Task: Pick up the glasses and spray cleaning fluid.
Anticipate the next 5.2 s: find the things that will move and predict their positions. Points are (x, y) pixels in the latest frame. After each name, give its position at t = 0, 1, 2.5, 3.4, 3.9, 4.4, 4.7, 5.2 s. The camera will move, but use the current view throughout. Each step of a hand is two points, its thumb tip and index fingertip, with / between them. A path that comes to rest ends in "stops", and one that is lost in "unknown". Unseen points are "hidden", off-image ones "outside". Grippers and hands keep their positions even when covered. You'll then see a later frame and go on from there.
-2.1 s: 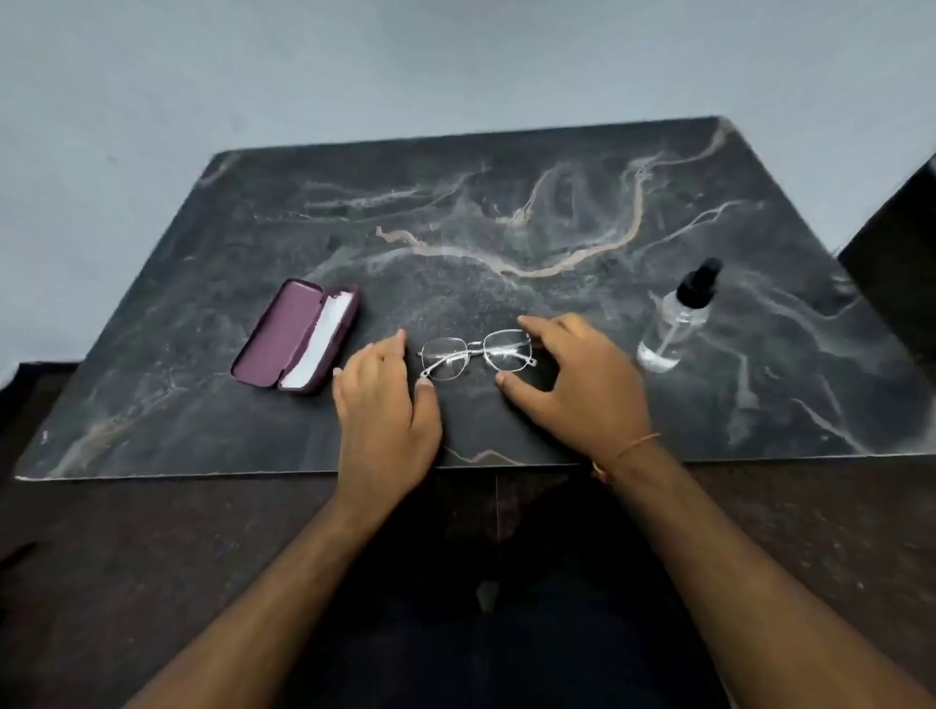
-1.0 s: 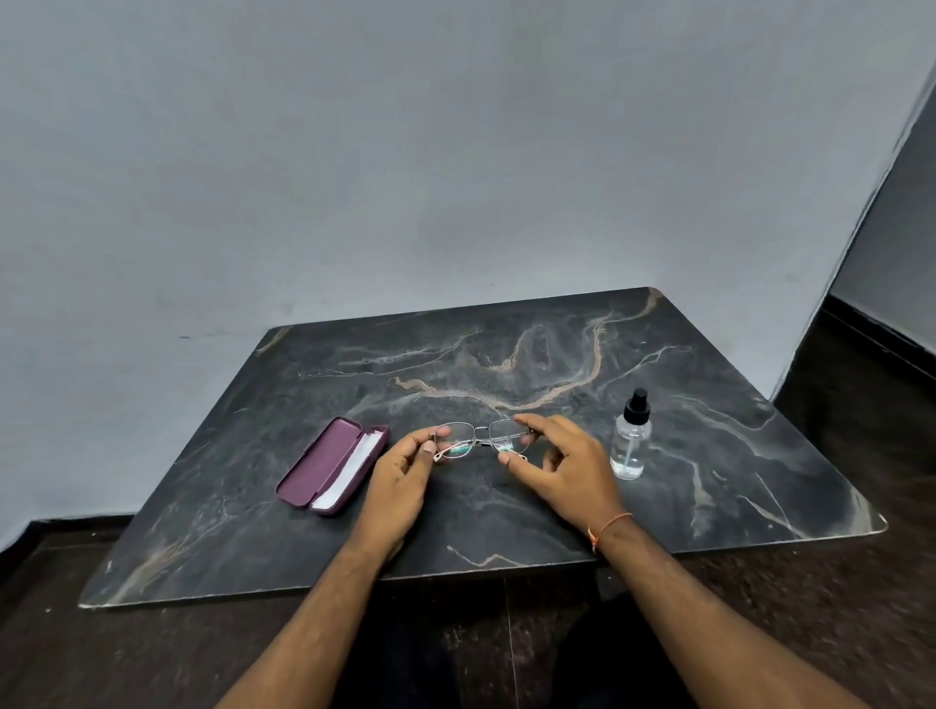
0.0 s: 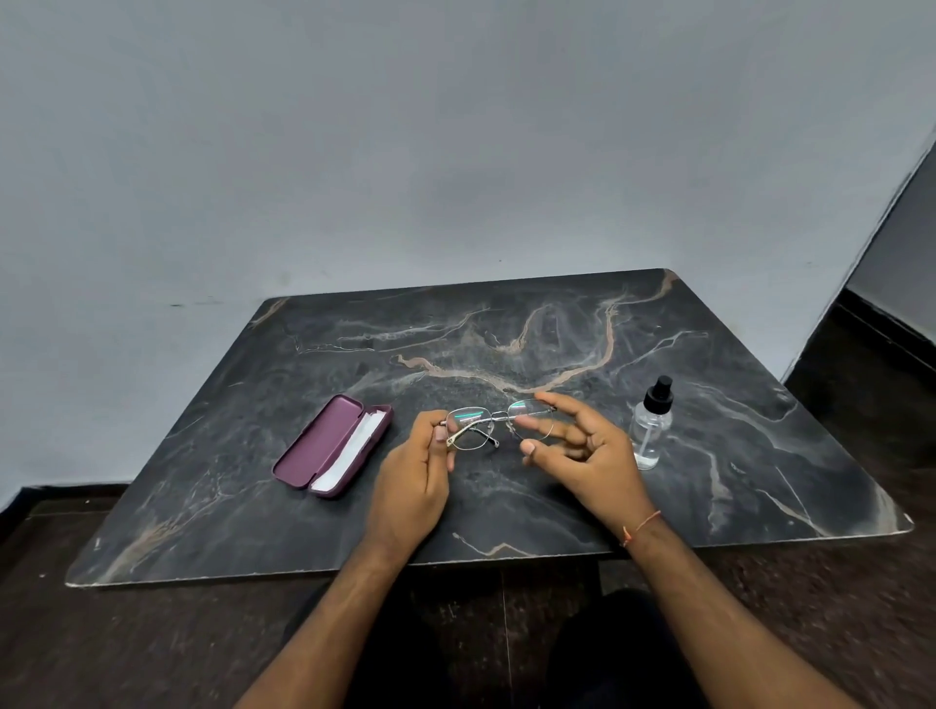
metal-framed glasses: (494, 424) (503, 425) (476, 410) (476, 410) (482, 411) (480, 410) stops
clear spray bottle with black cap: (651, 424) (651, 424) (546, 447) (528, 453) (484, 459) (551, 442) (590, 435) (589, 450)
left hand: (439, 427)/(454, 430) (448, 435)/(460, 437) (416, 416)/(435, 426) (420, 415)/(437, 426) (429, 417)/(442, 427) (427, 416)/(440, 428) (423, 417)/(440, 426) (415, 417)/(438, 426)
right hand: (526, 449)/(536, 398) (526, 442)/(545, 386) (523, 446)/(558, 378) (503, 454)/(522, 391) (465, 463)/(469, 409) (523, 434)/(554, 382) (560, 428)/(595, 384) (562, 444)/(595, 407)

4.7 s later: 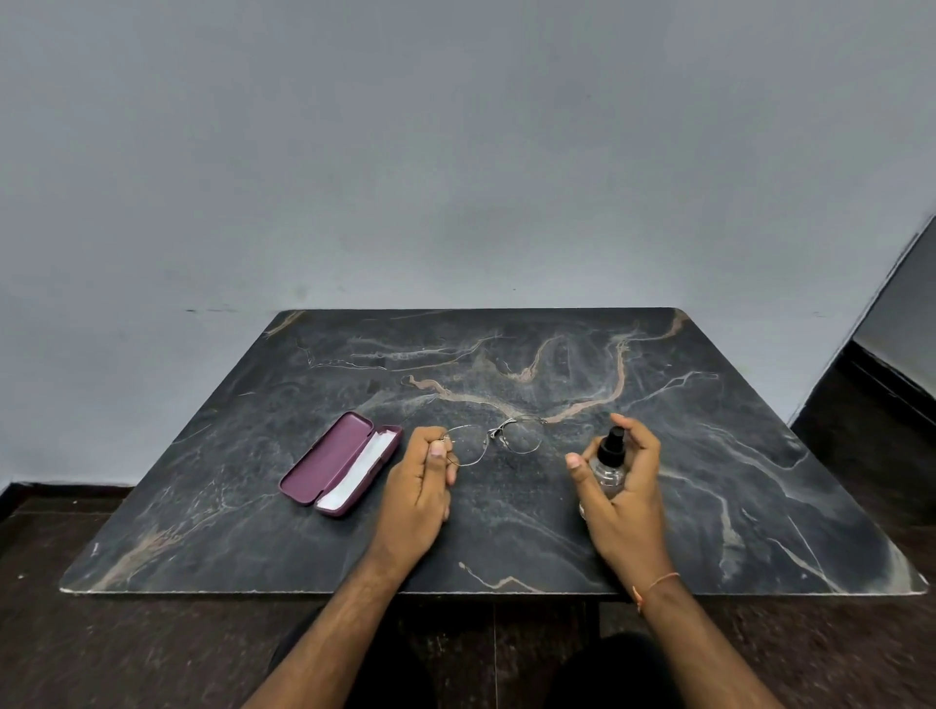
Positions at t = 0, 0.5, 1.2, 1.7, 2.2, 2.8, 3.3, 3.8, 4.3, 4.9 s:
metal-framed glasses: (493, 439) (488, 436) (477, 444) (452, 430) (455, 428) (431, 418) (459, 446) (451, 436) (463, 424) (489, 439)
clear spray bottle with black cap: (607, 471) (609, 487) (609, 487) (609, 487) (609, 487) (609, 487) (609, 487) (609, 487) (609, 487) (569, 473)
left hand: (436, 440)/(453, 451) (429, 440)/(451, 450) (427, 453)/(449, 462) (398, 433)/(424, 444) (398, 430)/(419, 452) (394, 434)/(418, 442) (400, 374)/(420, 367) (439, 419)/(442, 416) (428, 431)/(437, 420) (448, 443)/(455, 428)
right hand: (573, 461)/(611, 419) (577, 478)/(611, 442) (491, 448)/(486, 445) (492, 440)/(491, 439) (499, 420)/(509, 397) (495, 393)/(491, 373) (462, 372)/(453, 358) (456, 383)/(440, 372) (624, 442)/(667, 394) (565, 474)/(589, 410)

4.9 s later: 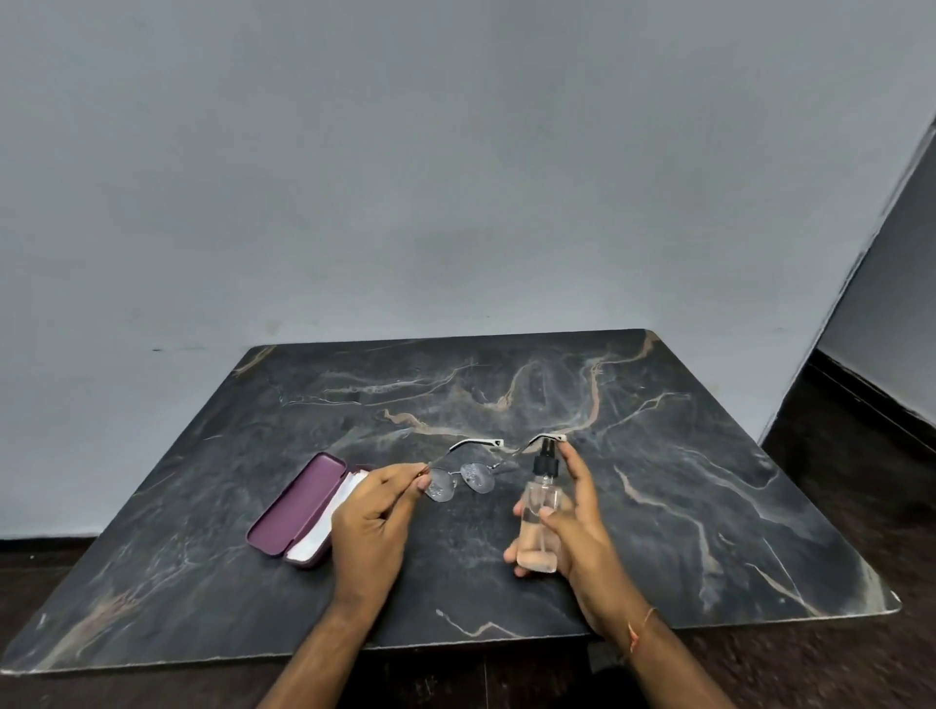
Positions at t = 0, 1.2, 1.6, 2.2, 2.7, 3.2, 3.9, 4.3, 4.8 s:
metal-framed glasses: (462, 477) (445, 475) (446, 469) (445, 465) (447, 465) (454, 480) (488, 481) (492, 488) (492, 495)
clear spray bottle with black cap: (541, 512) (463, 511) (484, 501) (521, 493) (606, 481) stops
left hand: (421, 483)/(427, 467) (415, 478)/(418, 462) (408, 473)/(412, 459) (402, 472)/(406, 456) (400, 471)/(403, 454) (406, 475)/(411, 458) (429, 498)/(446, 486) (433, 504)/(446, 495) (421, 511)/(446, 488)
right hand: (540, 511)/(560, 443) (455, 500)/(447, 459) (474, 491)/(480, 439) (509, 485)/(509, 436) (581, 469)/(600, 443) (595, 471)/(560, 501) (559, 520)/(562, 522) (560, 527)/(566, 540) (560, 526)/(564, 541)

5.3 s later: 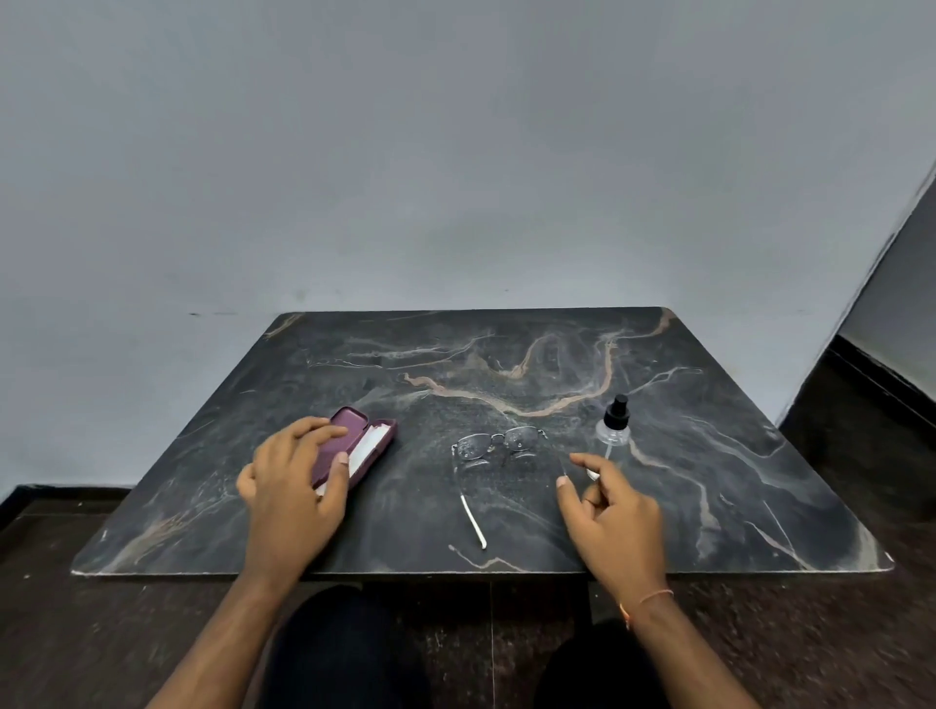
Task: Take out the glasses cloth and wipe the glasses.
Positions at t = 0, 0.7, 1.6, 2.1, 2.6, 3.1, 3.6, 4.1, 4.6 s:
white glasses cloth: (361, 450) (361, 450) (331, 478) (351, 446) (462, 458) (470, 504) (472, 487) (476, 481) (470, 474)
left hand: (341, 462)/(341, 439) (359, 487)/(329, 443) (357, 490)/(325, 437) (358, 484)/(324, 439) (351, 463)/(352, 451) (479, 463)/(485, 476) (476, 442)/(491, 462) (467, 443)/(469, 445) (467, 438)/(464, 442)
right hand: (564, 483)/(568, 463) (370, 449)/(380, 445) (364, 461)/(365, 450) (390, 434)/(390, 442) (492, 432)/(493, 446) (493, 473)/(496, 476) (488, 473)/(478, 430) (494, 455)/(486, 442) (493, 468)/(484, 449)

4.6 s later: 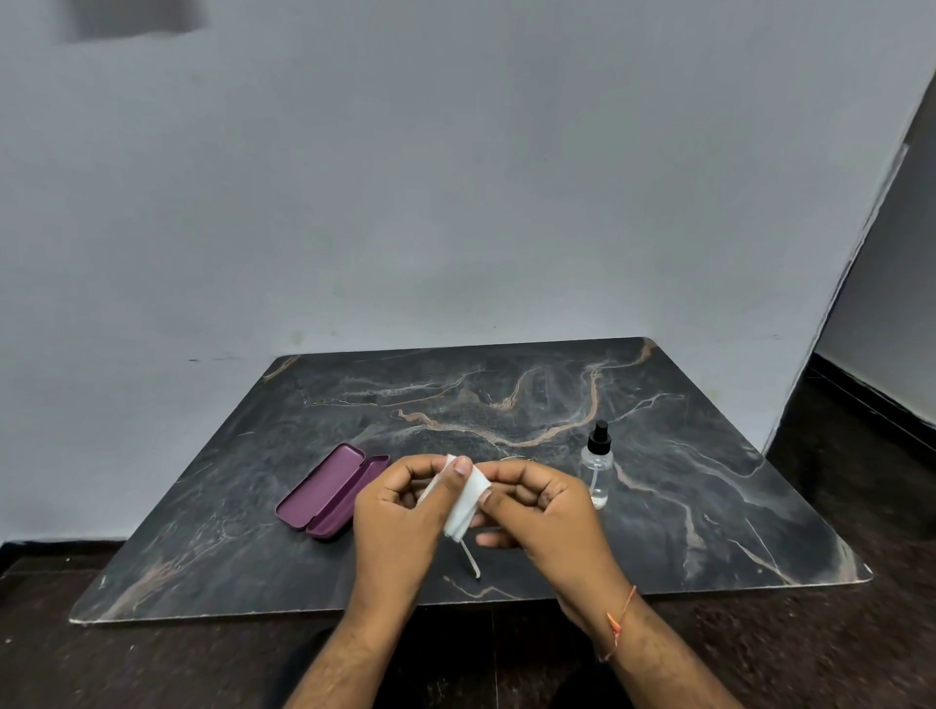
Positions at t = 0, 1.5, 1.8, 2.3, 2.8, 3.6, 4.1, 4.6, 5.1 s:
metal-framed glasses: (486, 490) (486, 490) (486, 490) (488, 469) (486, 469) (477, 472) stops
white glasses cloth: (461, 498) (471, 489) (480, 501) (502, 507) (495, 503) (503, 463) (471, 476) (462, 479) (467, 486)
left hand: (458, 465)/(455, 469) (450, 491)/(452, 485) (425, 487)/(432, 488) (453, 496)/(448, 471) (445, 483)/(448, 478) (445, 484)/(447, 482) (444, 486)/(439, 488) stops
right hand: (483, 493)/(474, 475) (484, 504)/(481, 479) (487, 496)/(485, 486) (509, 504)/(506, 496) (503, 496)/(501, 489) (514, 459)/(510, 452) (473, 484)/(469, 474) (467, 489)/(456, 480) (471, 483)/(462, 473)

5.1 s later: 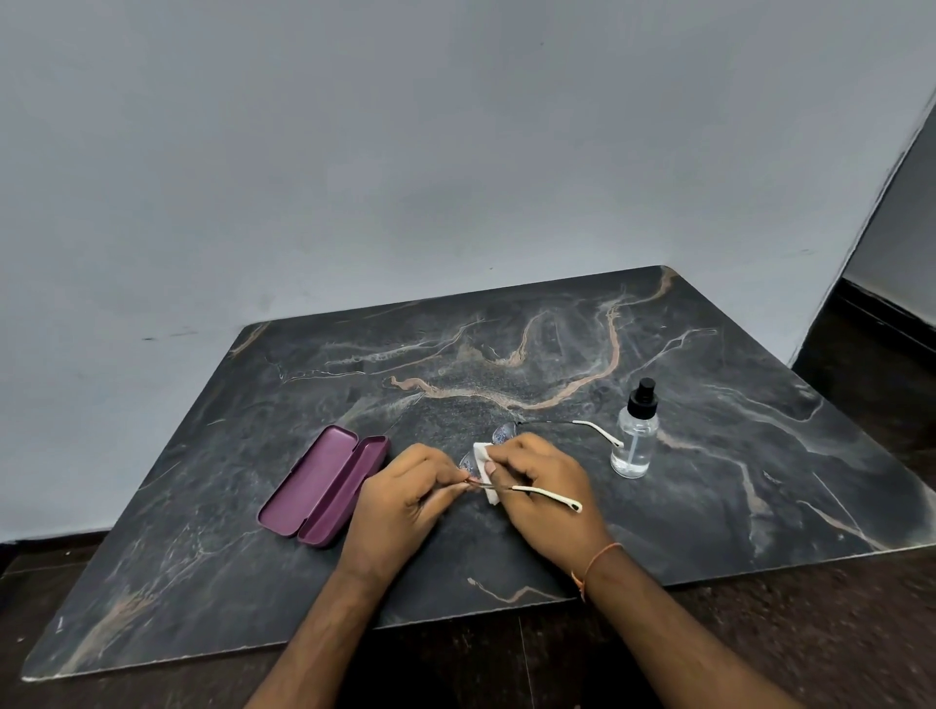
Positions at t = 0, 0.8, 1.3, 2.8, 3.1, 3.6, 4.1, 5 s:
metal-framed glasses: (490, 450) (492, 450) (489, 447) (488, 448) (488, 448) (489, 448) (485, 444) (502, 431)
white glasses cloth: (486, 469) (488, 478) (483, 465) (484, 473) (484, 479) (482, 477) (483, 467) (506, 466)
left hand: (460, 479)/(455, 482) (458, 477)/(456, 480) (461, 478)/(456, 482) (460, 473)/(452, 479) (460, 473)/(450, 480) (461, 475)/(451, 480) (463, 473)/(455, 476) (461, 453)/(456, 455)
right hand: (490, 465)/(478, 454) (490, 485)/(472, 469) (485, 465)/(475, 454) (486, 472)/(472, 457) (486, 481)/(472, 469) (486, 477)/(470, 464) (482, 458)/(470, 450) (506, 453)/(493, 451)

